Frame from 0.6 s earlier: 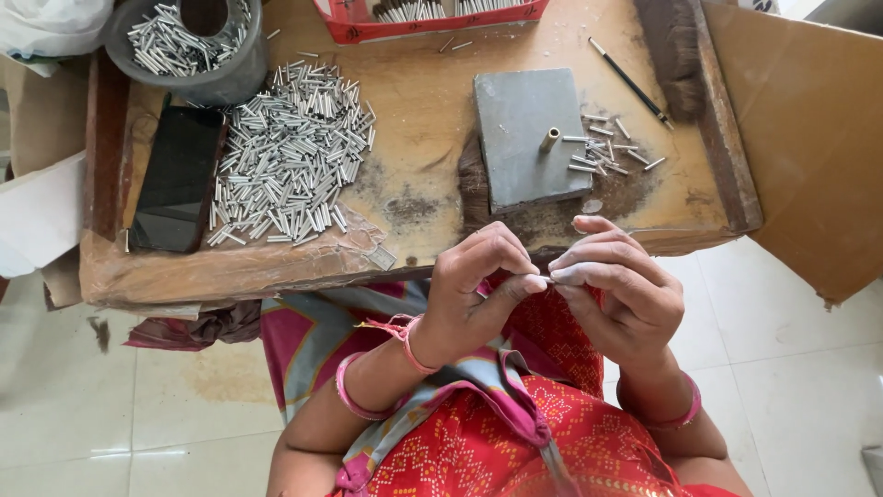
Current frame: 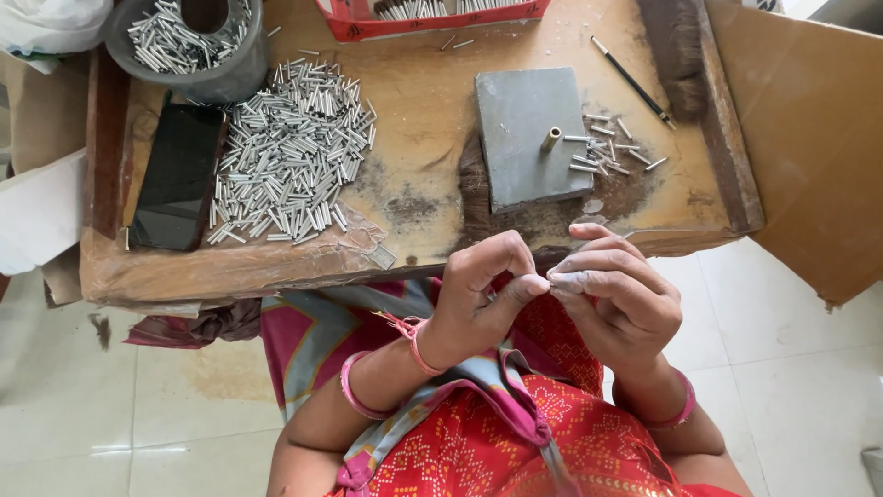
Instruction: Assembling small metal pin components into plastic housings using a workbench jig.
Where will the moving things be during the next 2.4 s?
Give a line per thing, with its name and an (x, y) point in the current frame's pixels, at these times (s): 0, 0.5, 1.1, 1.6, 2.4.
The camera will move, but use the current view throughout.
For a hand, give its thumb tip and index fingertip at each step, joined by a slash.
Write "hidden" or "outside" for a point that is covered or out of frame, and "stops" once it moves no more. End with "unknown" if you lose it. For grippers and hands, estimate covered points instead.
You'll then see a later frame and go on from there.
small silver metal tube: (548, 283) (542, 294) (531, 217) hidden hidden
left hand: (547, 282)/(527, 283) (547, 303)/(526, 296) (530, 240)/(506, 206) (449, 133)/(472, 122) (458, 199)/(457, 185)
right hand: (551, 283)/(565, 279) (554, 301)/(560, 294) (556, 212)/(559, 216) (523, 186)/(525, 183) (472, 196)/(470, 182)

